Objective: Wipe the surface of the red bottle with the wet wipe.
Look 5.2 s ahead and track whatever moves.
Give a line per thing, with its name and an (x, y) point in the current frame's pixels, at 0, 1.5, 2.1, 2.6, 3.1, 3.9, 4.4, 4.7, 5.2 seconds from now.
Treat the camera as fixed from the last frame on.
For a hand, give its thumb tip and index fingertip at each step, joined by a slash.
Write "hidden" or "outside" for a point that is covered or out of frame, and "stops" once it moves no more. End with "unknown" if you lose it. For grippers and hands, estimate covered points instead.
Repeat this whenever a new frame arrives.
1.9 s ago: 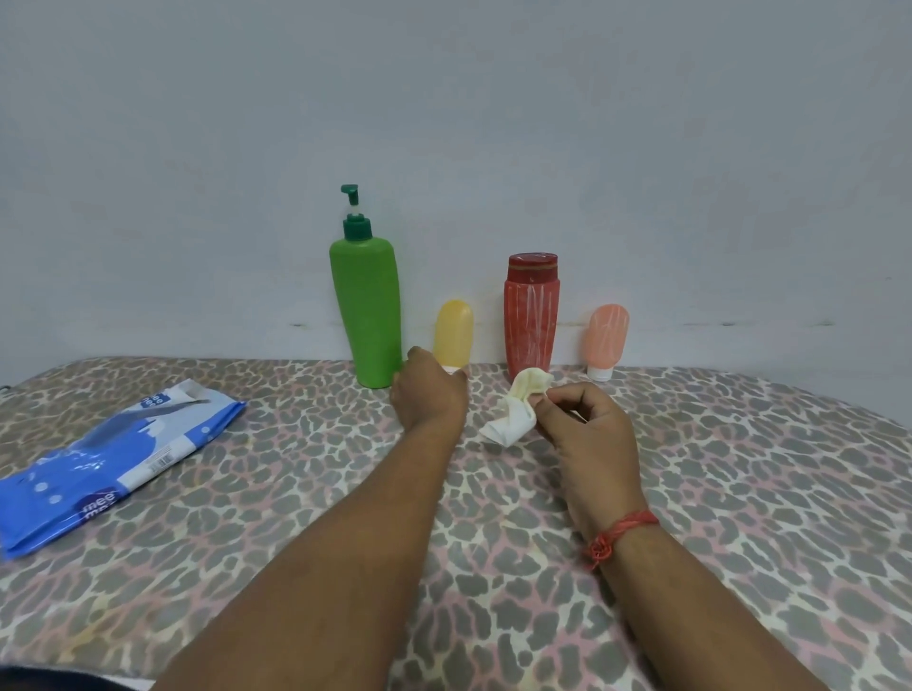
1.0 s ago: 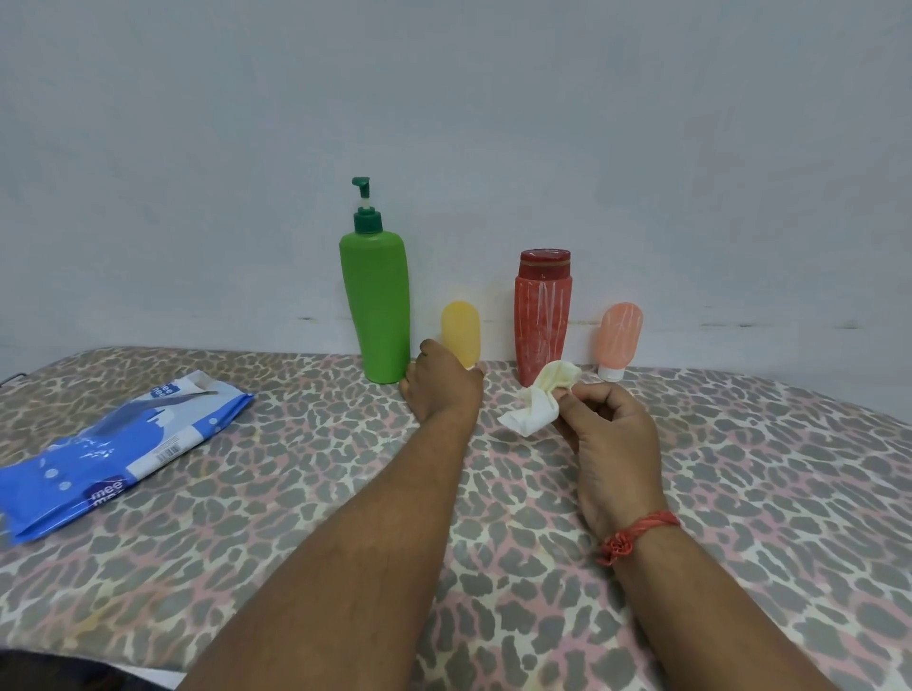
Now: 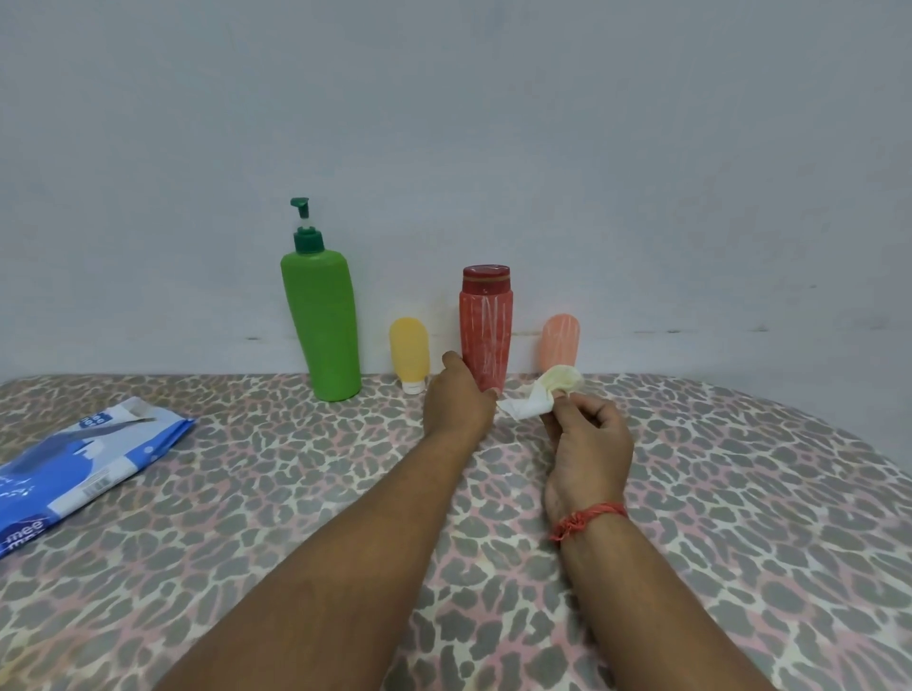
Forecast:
red bottle with dark red cap: (486, 331) (425, 430) (416, 432) (402, 415) (373, 397) (356, 380) (394, 405) (387, 402) (395, 416)
white wet wipe: (543, 393) (459, 405) (440, 424) (442, 431) (411, 485) (409, 468) (448, 427) stops
left hand: (496, 388)/(469, 371) (417, 492)/(418, 450) (414, 491)/(415, 454) (406, 477)/(410, 450) (386, 458)/(396, 438) (383, 446)/(392, 427) (404, 471)/(410, 433) (399, 469)/(408, 436) (407, 480)/(412, 439)
right hand: (554, 395)/(563, 397) (476, 400)/(474, 400) (455, 422)/(451, 419) (451, 427)/(448, 425) (417, 468)/(420, 465) (418, 449)/(414, 443) (445, 422)/(439, 414) (442, 424)/(434, 419) (448, 432)/(450, 436)

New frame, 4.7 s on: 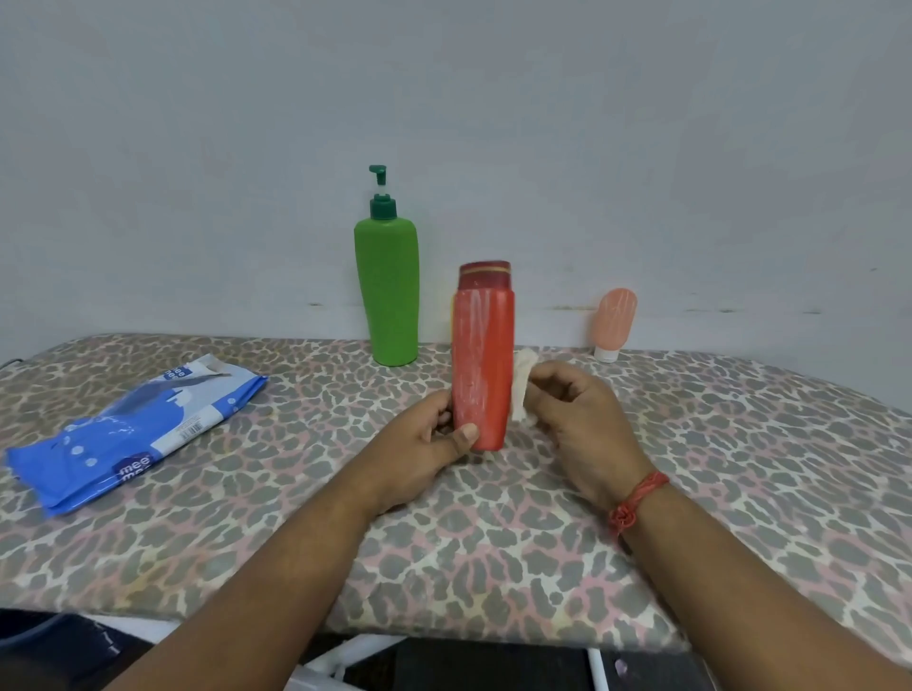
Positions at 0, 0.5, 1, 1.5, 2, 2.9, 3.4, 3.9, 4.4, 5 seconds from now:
red bottle with dark red cap: (483, 356) (490, 369) (521, 387) (520, 384) (535, 398) (515, 385) (514, 388) (519, 388) (531, 385) (550, 389)
white wet wipe: (523, 383) (527, 389) (529, 369) (536, 357) (562, 360) (504, 427) (511, 418) (510, 400) (474, 435) (472, 437)
left hand: (478, 424)/(483, 395) (486, 434)/(484, 399) (509, 444)/(495, 412) (506, 444)/(495, 410) (515, 444)/(502, 411) (493, 437)/(489, 424) (492, 433)/(488, 423) (494, 436)/(490, 421) (506, 448)/(497, 422) (512, 455)/(496, 422)
right hand: (520, 384)/(511, 379) (525, 391)/(528, 395) (545, 368)/(544, 364) (552, 362)/(548, 353) (584, 359)/(582, 352) (517, 417)/(516, 420) (519, 415)/(521, 417) (519, 397)/(521, 397) (491, 439)/(475, 427) (493, 455)/(472, 438)

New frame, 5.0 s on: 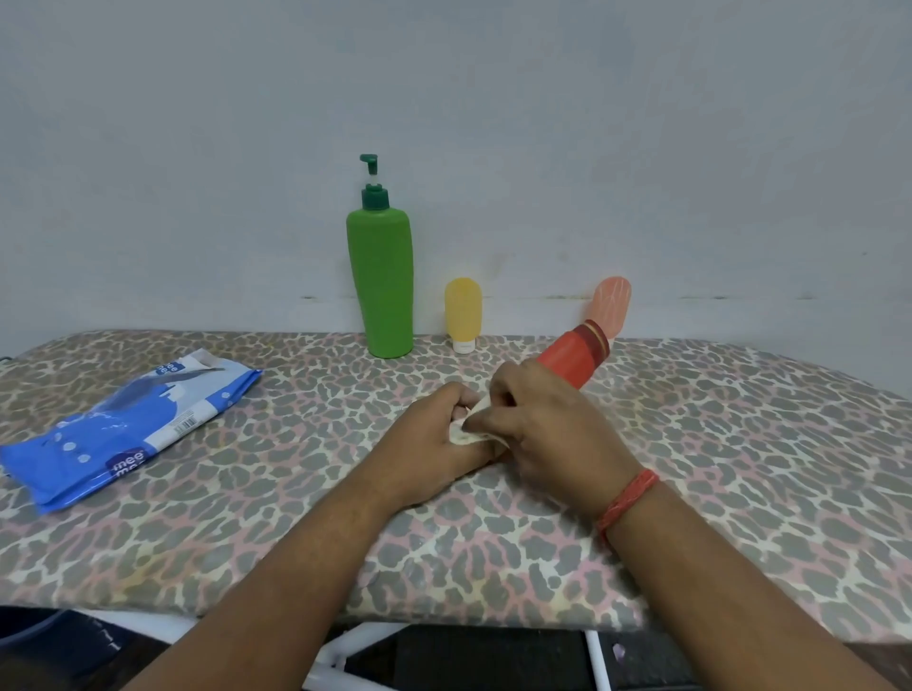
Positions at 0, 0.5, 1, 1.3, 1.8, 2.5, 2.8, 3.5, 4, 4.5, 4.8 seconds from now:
red bottle with dark red cap: (546, 376) (533, 403) (537, 399) (539, 403) (534, 400) (526, 396) (526, 395) (514, 373) (510, 367) (488, 329) (483, 332)
white wet wipe: (469, 426) (541, 372) (492, 402) (545, 365) (542, 366) (514, 408) (505, 410) (587, 344) (586, 324) (509, 374) (506, 399)
left hand: (508, 443)/(492, 410) (499, 438)/(488, 410) (495, 438)/(485, 414) (497, 439)/(490, 410) (494, 435)/(486, 411) (491, 431)/(480, 413) (491, 431)/(480, 414) (459, 408)/(459, 378) (449, 398)/(457, 374) (462, 400)/(469, 381) (465, 402)/(470, 382)
right hand: (490, 444)/(469, 426) (556, 372)/(548, 354) (510, 419)/(498, 390) (562, 375)/(554, 353) (560, 368)/(551, 353) (523, 403)/(523, 402) (518, 405)/(514, 405) (602, 334)/(599, 317) (606, 317)/(607, 303) (517, 363)/(520, 361) (502, 385)/(511, 384)

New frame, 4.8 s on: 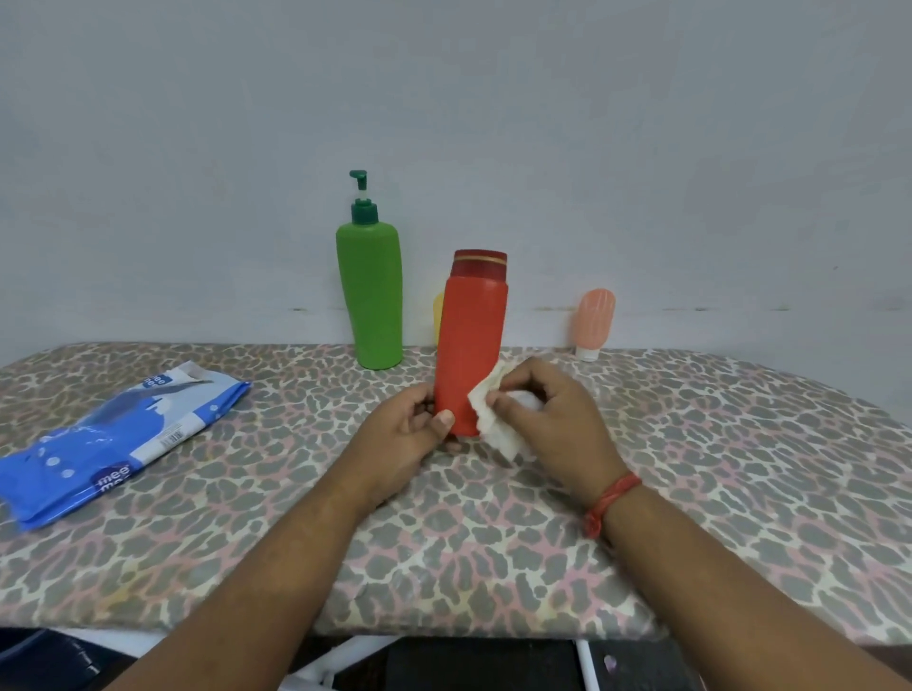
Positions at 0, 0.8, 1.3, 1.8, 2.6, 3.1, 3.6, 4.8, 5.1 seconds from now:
red bottle with dark red cap: (470, 343) (391, 353) (404, 352) (450, 359) (495, 380) (498, 379) (494, 385) (511, 396) (513, 396)
white wet wipe: (493, 409) (449, 414) (431, 417) (476, 382) (522, 342) (540, 344) (532, 352) (552, 349) (556, 349)
left hand: (453, 413)/(457, 393) (409, 363)/(447, 369) (408, 363)/(448, 366) (464, 407)/(468, 391) (503, 446)/(490, 400) (500, 449)/(491, 400) (495, 446)/(494, 403) (498, 439)/(467, 385) (500, 437)/(468, 382)
right hand: (489, 395)/(498, 395) (460, 412)/(460, 402) (450, 410)/(457, 414) (497, 377)/(495, 373) (541, 346)/(536, 337) (533, 337)/(529, 331) (533, 346)/(528, 334) (571, 347)/(560, 337) (579, 346)/(570, 337)

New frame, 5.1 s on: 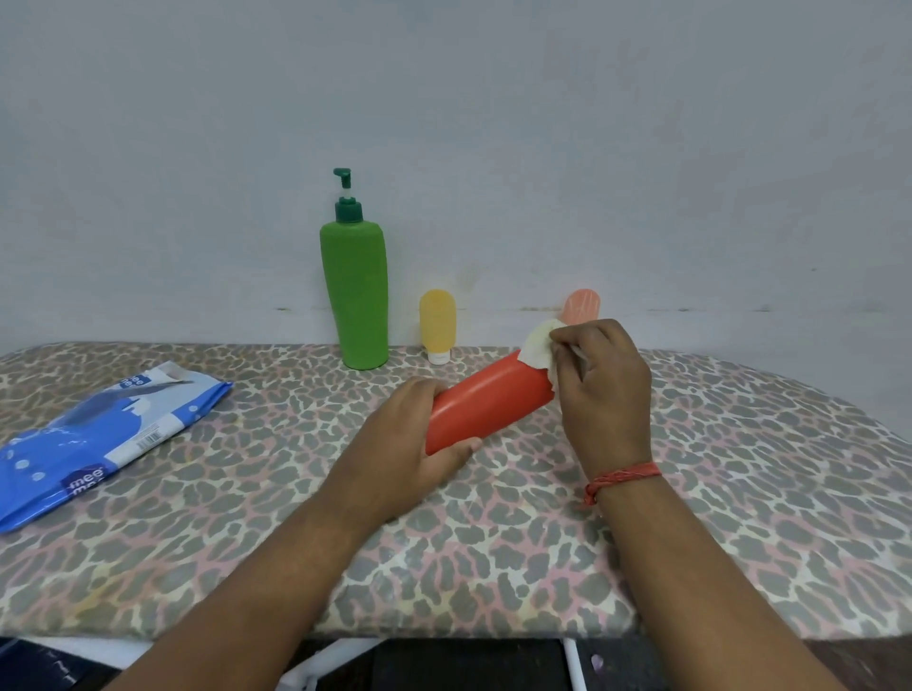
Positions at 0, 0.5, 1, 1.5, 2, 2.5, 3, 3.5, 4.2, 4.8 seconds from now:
red bottle with dark red cap: (497, 396) (473, 372) (446, 369) (447, 377) (445, 362) (450, 378) (446, 381) (435, 379) stops
white wet wipe: (540, 349) (547, 362) (481, 404) (458, 391) (453, 425) (469, 376) (462, 385) (456, 414) (421, 464) (440, 467)
left hand: (483, 437)/(452, 382) (461, 415)/(440, 376) (463, 414)/(462, 379) (455, 415)/(448, 384) (419, 382)/(427, 371) (431, 391)/(444, 374) (431, 397)/(440, 376) (426, 395)/(431, 374) (423, 390)/(434, 375) (420, 389)/(433, 375)
right hand: (563, 346)/(554, 336) (562, 336)/(563, 330) (480, 379)/(472, 372) (471, 380)/(467, 373) (453, 410)/(451, 405) (487, 370)/(486, 367) (481, 379)/(479, 375) (470, 407)/(470, 404) (437, 466)/(435, 464) (451, 467)/(447, 465)

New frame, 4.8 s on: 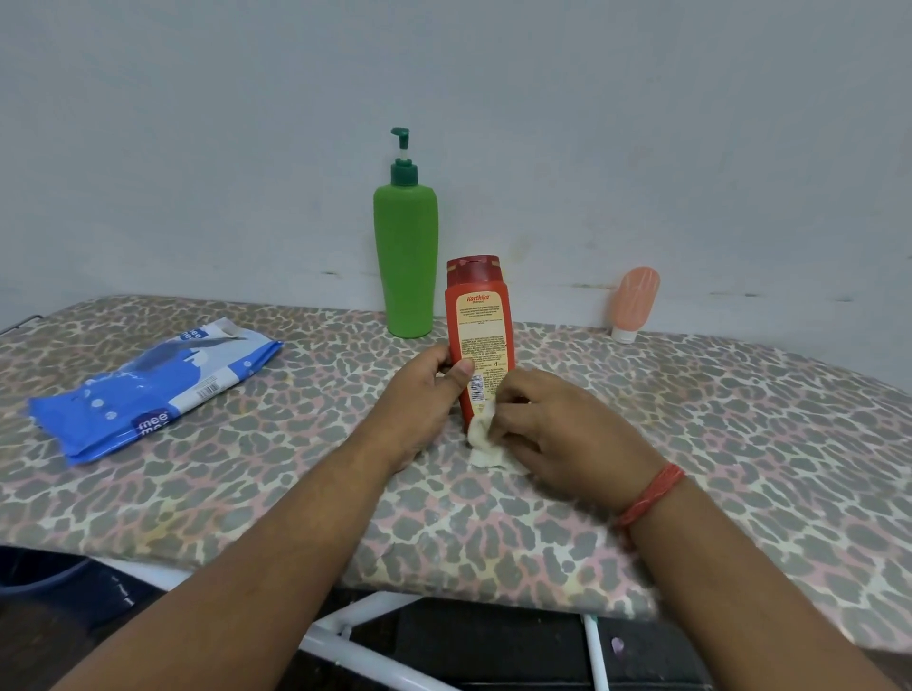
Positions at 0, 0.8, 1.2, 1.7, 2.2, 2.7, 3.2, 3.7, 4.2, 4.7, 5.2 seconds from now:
red bottle with dark red cap: (482, 349) (485, 349) (466, 337) (449, 326) (449, 332) (459, 322) (498, 345) stops
white wet wipe: (486, 437) (509, 408) (493, 422) (490, 408) (491, 368) (538, 356) (536, 377) (517, 270) (507, 277) (507, 286) (502, 286)
left hand: (469, 359)/(482, 346) (470, 363)/(481, 345) (450, 352)/(466, 343) (437, 343)/(457, 338) (442, 343)/(463, 340) (453, 349)/(465, 332) (484, 369)/(488, 343) stops
right hand: (497, 439)/(493, 437) (524, 398)/(519, 396) (506, 414)/(502, 412) (503, 403)/(501, 401) (511, 367)/(513, 368) (549, 344)/(548, 339) (538, 345)/(534, 330) (528, 243)/(514, 242) (513, 244)/(497, 251) (503, 258)/(490, 249) (507, 275)/(513, 258)

